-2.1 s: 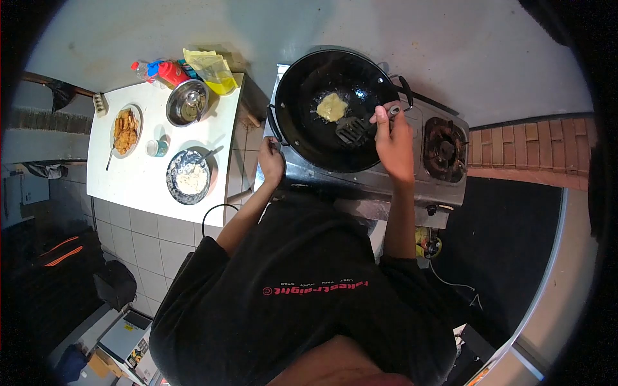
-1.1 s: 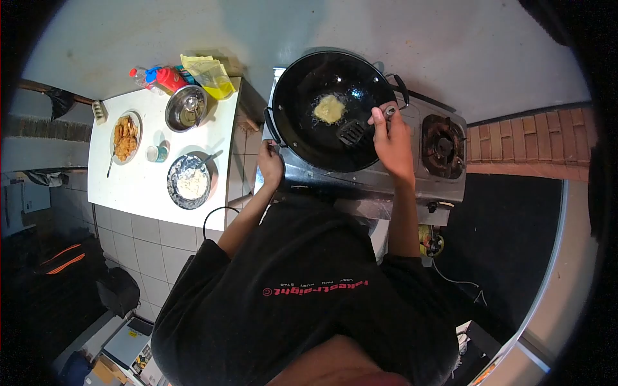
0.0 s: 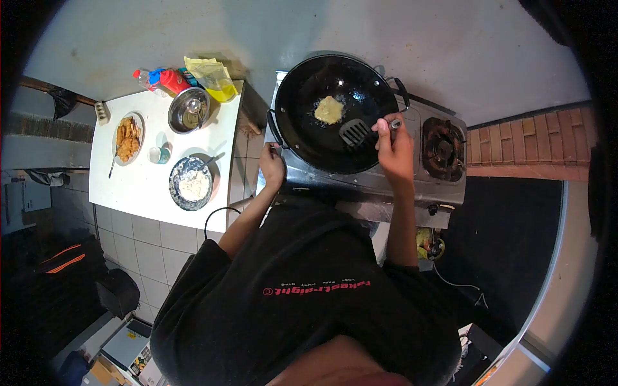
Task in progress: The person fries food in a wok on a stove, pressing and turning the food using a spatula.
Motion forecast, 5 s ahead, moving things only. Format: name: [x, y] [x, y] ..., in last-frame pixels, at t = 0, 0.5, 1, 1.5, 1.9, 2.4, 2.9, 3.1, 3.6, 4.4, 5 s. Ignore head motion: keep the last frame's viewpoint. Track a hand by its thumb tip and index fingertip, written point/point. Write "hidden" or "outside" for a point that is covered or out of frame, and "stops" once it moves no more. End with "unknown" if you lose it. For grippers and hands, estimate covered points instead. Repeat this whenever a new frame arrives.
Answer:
slotted metal spatula: [370, 130] [361, 118] [352, 116] [383, 136] [355, 133] stops
left hand: [272, 152]/[276, 146] [272, 153]/[276, 147] [271, 151]/[275, 147] [272, 153]/[276, 149] [268, 151]/[269, 144] [88, 98]/[100, 68] unknown
right hand: [381, 121]/[383, 126] [379, 117]/[376, 120] [368, 105]/[367, 112] [412, 148]/[410, 149] [377, 142]/[373, 142] [388, 162]/[390, 157] [482, 193]/[468, 183] [440, 345]/[382, 321] [518, 371]/[528, 337] [528, 10]/[522, 4] [529, 22]/[520, 18]

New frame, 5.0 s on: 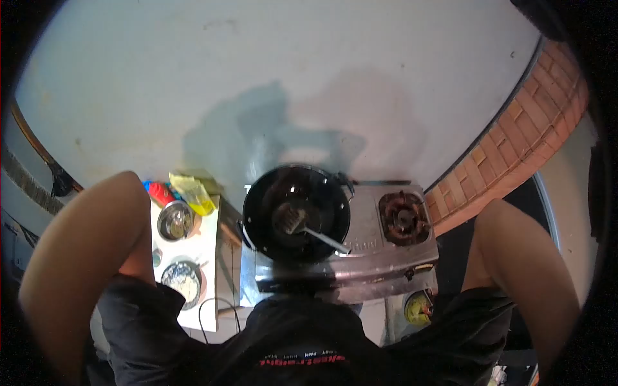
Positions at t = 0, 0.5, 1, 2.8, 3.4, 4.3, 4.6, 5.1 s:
slotted metal spatula: [312, 232] [312, 232] [312, 232] [312, 232] [312, 232] [305, 218] [312, 207] [328, 221]
right hand: [355, 92]/[368, 86] [372, 103]/[379, 103] [374, 112]/[380, 114] [525, 233]/[522, 195] [348, 242]/[350, 243] [314, 216]/[314, 215] [326, 199]/[329, 200] [329, 209]/[334, 210]

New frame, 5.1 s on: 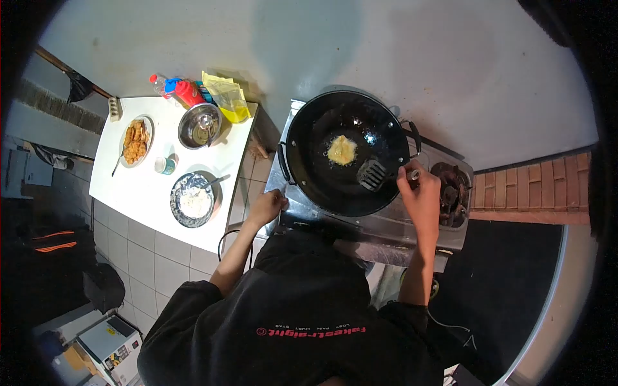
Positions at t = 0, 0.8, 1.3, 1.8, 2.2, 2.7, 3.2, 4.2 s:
slotted metal spatula: [388, 177] [382, 175] [381, 179] [377, 166] [378, 169] [376, 168] [376, 176] [378, 174]
right hand: [402, 168]/[406, 171] [393, 166]/[401, 176] [388, 167]/[398, 172] [386, 153]/[391, 164] stops

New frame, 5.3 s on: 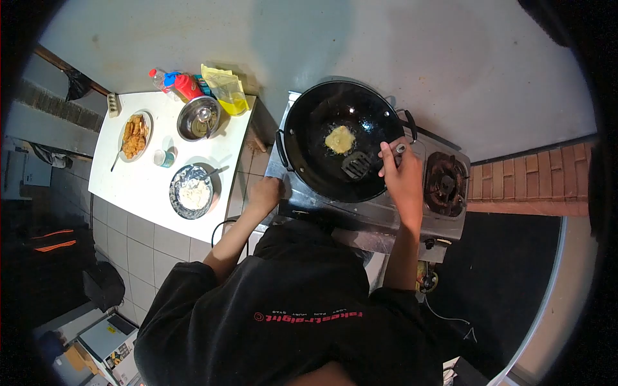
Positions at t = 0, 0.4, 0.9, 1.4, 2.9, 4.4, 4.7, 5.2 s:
slotted metal spatula: [373, 159] [373, 158] [381, 157] [386, 117] [357, 115] [372, 154] [368, 165] [371, 168]
right hand: [383, 143]/[388, 156] [384, 146]/[391, 154] [391, 144]/[397, 149] [397, 121]/[400, 116] [377, 126]/[367, 121] [376, 147]/[386, 147] [375, 165]/[382, 165] [382, 163]/[384, 163]

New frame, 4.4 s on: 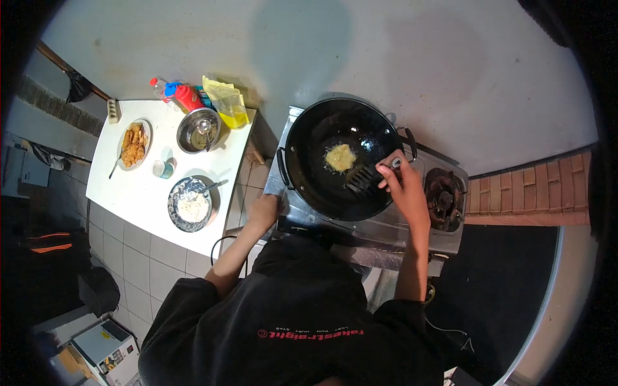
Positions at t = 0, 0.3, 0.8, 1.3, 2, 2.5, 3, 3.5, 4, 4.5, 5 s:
slotted metal spatula: [374, 175] [369, 186] [372, 188] [378, 190] [380, 188] [371, 187] [372, 190] [377, 186] [374, 189] [376, 189] [382, 194]
left hand: [277, 207]/[276, 206] [282, 206]/[279, 206] [281, 206]/[276, 206] [282, 209]/[271, 208] [283, 212]/[272, 219] [284, 215]/[272, 222] [284, 213]/[272, 221] [284, 212]/[273, 223] [283, 214]/[271, 223] [284, 212]/[272, 223] [282, 213]/[274, 216]
right hand: [378, 168]/[387, 168] [376, 185]/[383, 186] [383, 183]/[385, 183] [383, 184]/[388, 182] [387, 182]/[391, 181] [381, 184]/[386, 185] [380, 184]/[385, 185] [388, 170]/[391, 170] [388, 176]/[392, 176] [393, 173]/[396, 174] [389, 177]/[395, 176]

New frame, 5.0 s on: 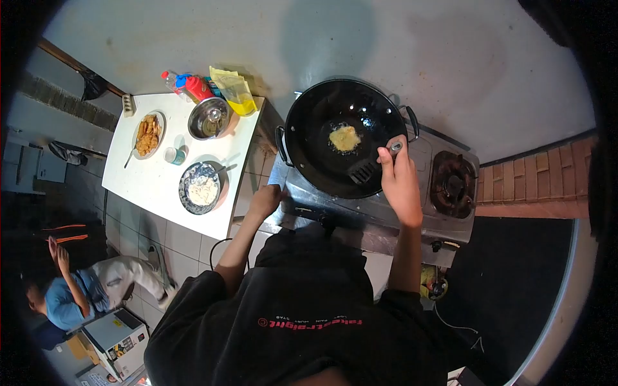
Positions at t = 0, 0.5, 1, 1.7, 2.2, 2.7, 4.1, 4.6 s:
slotted metal spatula: [376, 165] [380, 159] [396, 170] [393, 180] [381, 177] [394, 172] [380, 164] [381, 168]
left hand: [286, 193]/[278, 196] [286, 194]/[277, 194] [285, 193]/[277, 193] [281, 194]/[279, 193] [284, 194]/[279, 194] [289, 197]/[285, 179] [300, 223]/[287, 197] [300, 222]/[288, 195]
right hand: [381, 147]/[390, 147] [397, 150]/[400, 150] [412, 160]/[415, 159] [414, 182]/[415, 181] [401, 175]/[402, 176] [406, 165]/[408, 165] [388, 142]/[394, 143] [387, 147]/[394, 145]

